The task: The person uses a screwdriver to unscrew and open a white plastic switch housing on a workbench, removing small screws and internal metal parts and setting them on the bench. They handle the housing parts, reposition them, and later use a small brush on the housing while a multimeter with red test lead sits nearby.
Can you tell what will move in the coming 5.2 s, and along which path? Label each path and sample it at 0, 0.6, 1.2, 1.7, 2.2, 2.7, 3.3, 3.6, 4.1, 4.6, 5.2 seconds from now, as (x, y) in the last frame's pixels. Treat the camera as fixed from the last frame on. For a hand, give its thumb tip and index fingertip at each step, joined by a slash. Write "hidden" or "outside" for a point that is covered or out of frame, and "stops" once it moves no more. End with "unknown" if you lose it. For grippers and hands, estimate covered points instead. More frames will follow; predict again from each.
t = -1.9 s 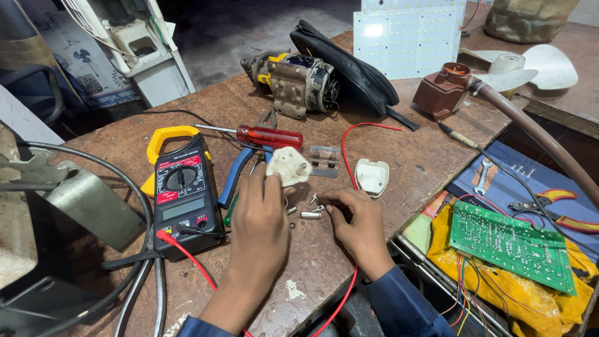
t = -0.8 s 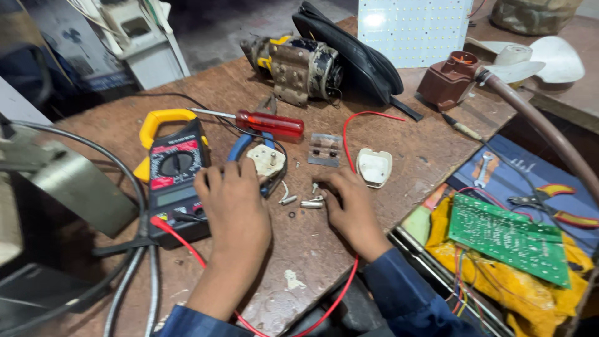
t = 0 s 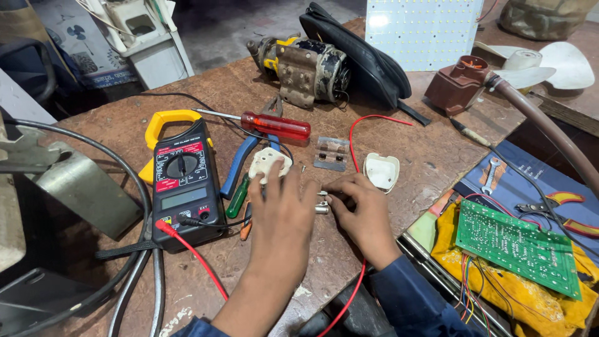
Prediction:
left hand: (302, 213)/(309, 187) (308, 227)/(314, 201) (306, 226)/(314, 201) (290, 223)/(297, 187) (290, 225)/(297, 200) (292, 226)/(300, 203) (301, 223)/(306, 204) (302, 224)/(308, 203) (300, 225)/(306, 203) (297, 231)/(304, 211) (309, 233)/(319, 211)
right hand: (331, 200)/(329, 186) (331, 201)/(334, 194) (335, 203)/(336, 194) (333, 202)/(334, 194) (334, 202)/(333, 193) (332, 204)/(333, 195) (330, 206)/(330, 197) (333, 208)/(329, 199) (332, 206)/(329, 196) (330, 209)/(331, 200) (340, 201)/(338, 194)

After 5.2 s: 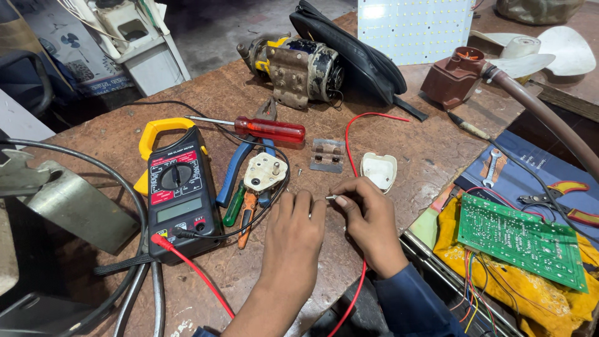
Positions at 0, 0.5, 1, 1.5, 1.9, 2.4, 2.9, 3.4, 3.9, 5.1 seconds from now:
metal plug pin: (318, 208) (321, 208) (320, 205) (319, 204) (319, 204) (319, 199) (316, 201) (305, 198) hidden (318, 203)
left hand: (310, 233)/(319, 212) (302, 231)/(308, 205) (304, 225)/(312, 204) (301, 225)/(311, 203) (303, 227)/(312, 196) (300, 225)/(307, 193) (301, 226)/(310, 193) (307, 204)/(299, 185) (293, 223)/(299, 199) (301, 223)/(310, 202)
right hand: (340, 200)/(338, 193) (333, 206)/(334, 197) (331, 207)/(333, 198) (331, 204)/(332, 199) (332, 199)/(334, 201) (332, 202)/(329, 191) (327, 201)/(328, 193) (324, 214)/(324, 203) (330, 204)/(333, 195) (329, 203)/(333, 198)

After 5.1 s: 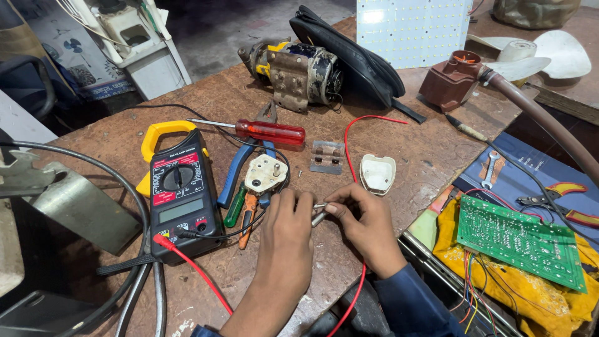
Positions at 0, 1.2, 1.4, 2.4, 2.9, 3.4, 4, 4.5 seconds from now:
white plastic plug base: (266, 173) (266, 173) (266, 173) (266, 173) (266, 173) (269, 172) (268, 176) (323, 187)
left hand: (301, 225)/(310, 204) (300, 227)/(310, 203) (296, 230)/(304, 199) (296, 225)/(308, 199) (296, 220)/(308, 198) (258, 179)/(252, 159) (249, 206)/(255, 174) (282, 205)/(303, 174)
right hand: (329, 206)/(333, 200) (333, 195)/(331, 205) (337, 191)/(331, 195) (339, 191)/(339, 192) (332, 206)/(334, 197) (335, 204)/(333, 194) (336, 204)/(329, 186) (320, 219)/(338, 162)

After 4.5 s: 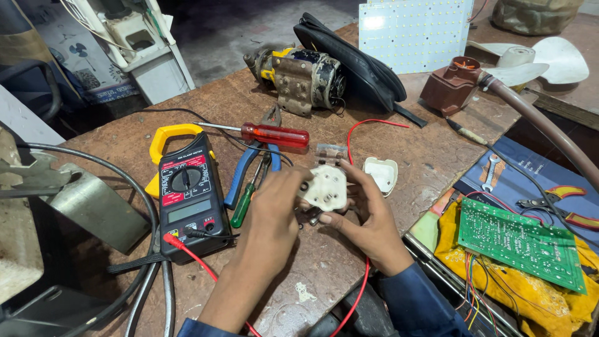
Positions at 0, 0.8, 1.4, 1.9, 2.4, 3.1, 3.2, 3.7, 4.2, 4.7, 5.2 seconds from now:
white plastic plug base: (326, 189) (335, 195) (337, 194) (326, 201) (328, 210) (328, 210) (328, 210) (329, 208) (329, 202) stops
left hand: (285, 206)/(306, 176) (301, 215)/(308, 196) (292, 228)/(297, 223) (273, 198)/(283, 181) (313, 214)/(319, 194) (320, 207)/(317, 199) (321, 206)/(317, 199) (308, 220)/(325, 193) (294, 203)/(312, 178) (309, 201)/(307, 181) (311, 199)/(305, 191)
right hand: (323, 221)/(340, 165) (328, 219)/(341, 168) (328, 217)/(345, 167) (324, 231)/(334, 176) (322, 240)/(327, 186) (322, 241)/(327, 188) (322, 241)/(326, 188) (323, 238)/(329, 184) (326, 230)/(336, 180) (327, 229)/(339, 179) (328, 230)/(341, 182)

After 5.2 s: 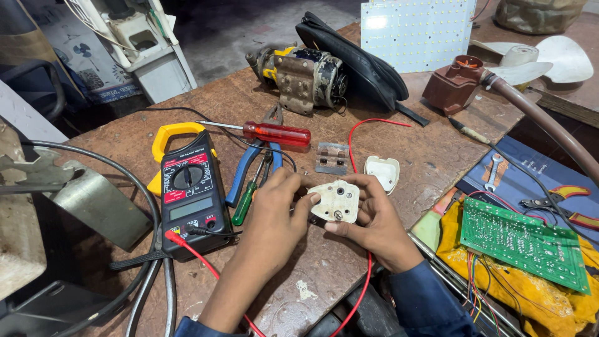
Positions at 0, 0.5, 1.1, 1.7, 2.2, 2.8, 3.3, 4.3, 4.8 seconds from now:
white plastic plug base: (334, 201) (356, 185) (342, 193) (338, 195) (339, 193) (338, 198) (351, 196) (359, 194) (360, 193)
orange-handled screwdriver: (260, 194) (260, 194) (265, 177) (260, 172) (252, 168) (261, 166) (306, 189) (347, 190) (345, 190)
small black washer: (340, 191) (364, 177) (350, 182) (346, 184) (347, 182) (346, 187) hidden hidden hidden
left hand: (313, 198)/(306, 190) (244, 166)/(244, 150) (254, 217)/(251, 196) (259, 206)/(252, 192) (244, 193)/(224, 174) (252, 194)/(244, 174) (289, 175)/(270, 193) (332, 219)/(337, 187) (330, 213)/(333, 188)
right hand: (329, 230)/(342, 182) (349, 206)/(364, 164) (333, 217)/(346, 169) (331, 219)/(341, 170) (332, 218)/(343, 168) (359, 184)/(342, 175) (367, 187)/(366, 178) (374, 187)/(378, 181) (376, 188)/(380, 181)

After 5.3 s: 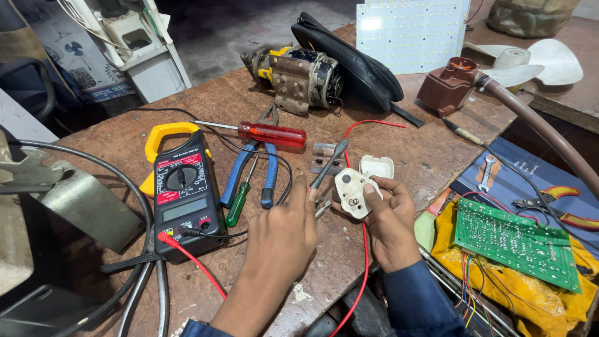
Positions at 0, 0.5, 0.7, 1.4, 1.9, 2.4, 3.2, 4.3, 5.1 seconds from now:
white plastic plug base: (355, 193) (353, 193) (352, 197) (360, 205) (357, 199) (352, 191) (352, 185) (350, 188) (343, 208)
orange-handled screwdriver: (319, 179) (319, 182) (321, 183) (315, 182) (314, 183) (308, 185) (298, 184) (242, 161) (240, 200)
left hand: (312, 198)/(302, 178) (313, 198)/(300, 198) (315, 200)/(302, 202) (312, 196)/(300, 202) (310, 197)/(297, 203) (305, 197)/(293, 202) (303, 194)/(284, 186) (270, 185)/(257, 179) (337, 237)/(334, 180)
right hand: (370, 186)/(372, 180) (364, 185)/(369, 177) (357, 187)/(367, 180) (389, 169)/(369, 173) (385, 178)/(374, 183) (376, 181)/(364, 175) (374, 183)/(356, 170) (347, 203)/(347, 175) (336, 225)/(340, 180)

